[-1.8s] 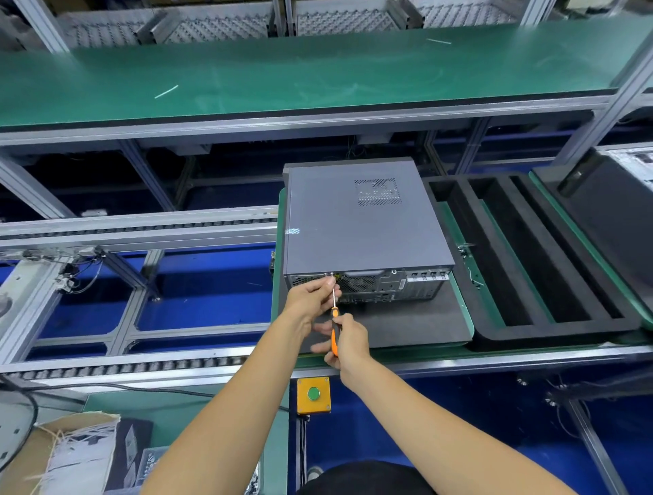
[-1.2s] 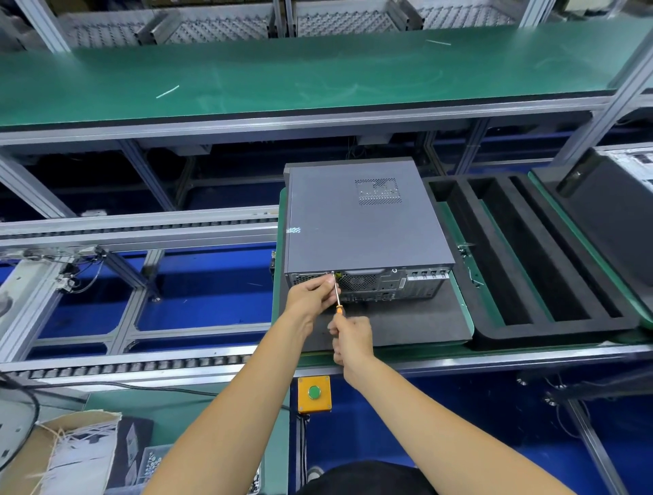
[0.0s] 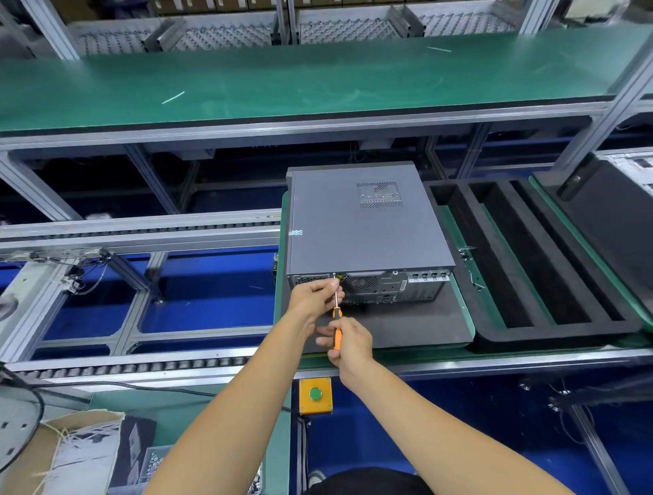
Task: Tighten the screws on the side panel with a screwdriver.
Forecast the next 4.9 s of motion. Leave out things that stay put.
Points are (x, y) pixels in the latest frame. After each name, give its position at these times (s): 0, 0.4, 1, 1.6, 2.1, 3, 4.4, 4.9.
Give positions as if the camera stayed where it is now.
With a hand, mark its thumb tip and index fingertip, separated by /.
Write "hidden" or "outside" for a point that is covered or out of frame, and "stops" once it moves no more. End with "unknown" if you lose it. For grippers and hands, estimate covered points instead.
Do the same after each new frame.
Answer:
small orange and black screwdriver: (338, 316) (339, 315) (340, 313) (339, 315) (340, 314) (349, 320) (383, 338) (414, 335)
left hand: (335, 283)/(338, 283) (336, 285)/(337, 284) (336, 281)/(324, 281) (336, 278)/(323, 281) (331, 278)/(320, 280) (332, 279)/(326, 280) (361, 293)/(364, 298) (387, 294)/(393, 298)
right hand: (333, 326)/(329, 330) (333, 327)/(335, 330) (343, 319)/(339, 324) (339, 322)/(331, 330) (340, 320)/(326, 328) (348, 330)/(339, 334) (391, 351)/(380, 358) (423, 348)/(411, 356)

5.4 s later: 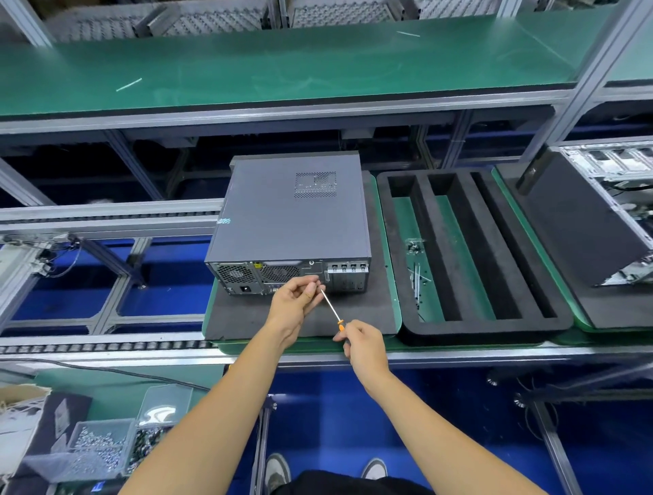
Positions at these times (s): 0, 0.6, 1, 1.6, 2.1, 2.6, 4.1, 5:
small orange and black screwdriver: (340, 324) (356, 325) (361, 315) (363, 299) (362, 299) (364, 297) (364, 302) (360, 296)
left hand: (315, 288)/(319, 282) (333, 292)/(335, 292) (353, 275)/(355, 281) (359, 262)/(363, 267) (357, 262)/(361, 269) (358, 262)/(363, 268) (359, 271)/(364, 274) (357, 261)/(365, 269)
right hand: (347, 334)/(337, 344) (360, 327)/(355, 343) (366, 329)/(357, 336) (364, 312)/(358, 318) (365, 310)/(354, 317) (365, 303)/(367, 316) (366, 307)/(367, 319) (362, 304)/(358, 315)

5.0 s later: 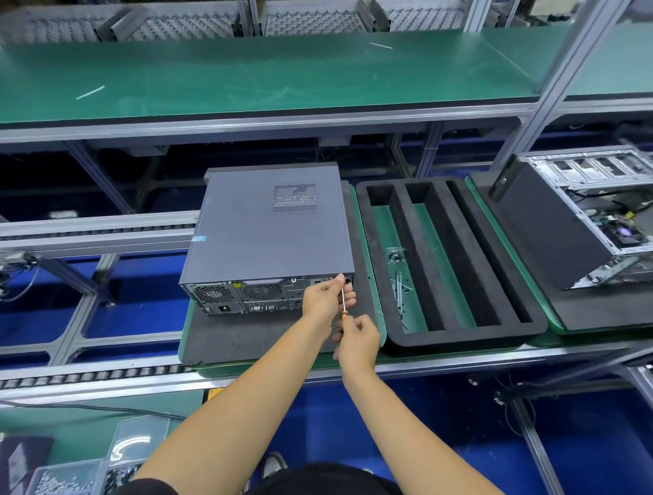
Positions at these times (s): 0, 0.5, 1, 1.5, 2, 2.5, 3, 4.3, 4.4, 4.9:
small orange and black screwdriver: (345, 313) (345, 314) (345, 315) (343, 320) (347, 311) (345, 313) (345, 325) (205, 392) (177, 407) (136, 467)
left hand: (341, 277)/(348, 285) (346, 288)/(348, 290) (342, 289)/(323, 285) (339, 290)/(329, 285) (346, 288)/(322, 286) (343, 295)/(319, 287) (339, 295)/(316, 286) (218, 384)/(217, 383) (188, 401)/(188, 398) (120, 475)/(134, 454)
right hand: (347, 321)/(344, 332) (346, 323)/(334, 331) (341, 324)/(342, 332) (344, 321)/(329, 328) (345, 320)/(343, 329) (344, 319)/(344, 331) (339, 321)/(334, 329) (227, 392)/(228, 393) (208, 411)/(205, 413) (207, 435)/(211, 412)

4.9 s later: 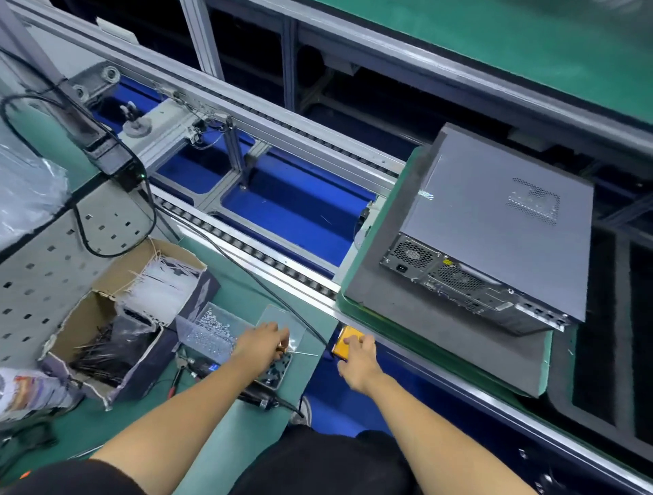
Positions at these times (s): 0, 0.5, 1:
left hand: (269, 350)/(282, 340) (274, 354)/(282, 341) (297, 344)/(298, 337)

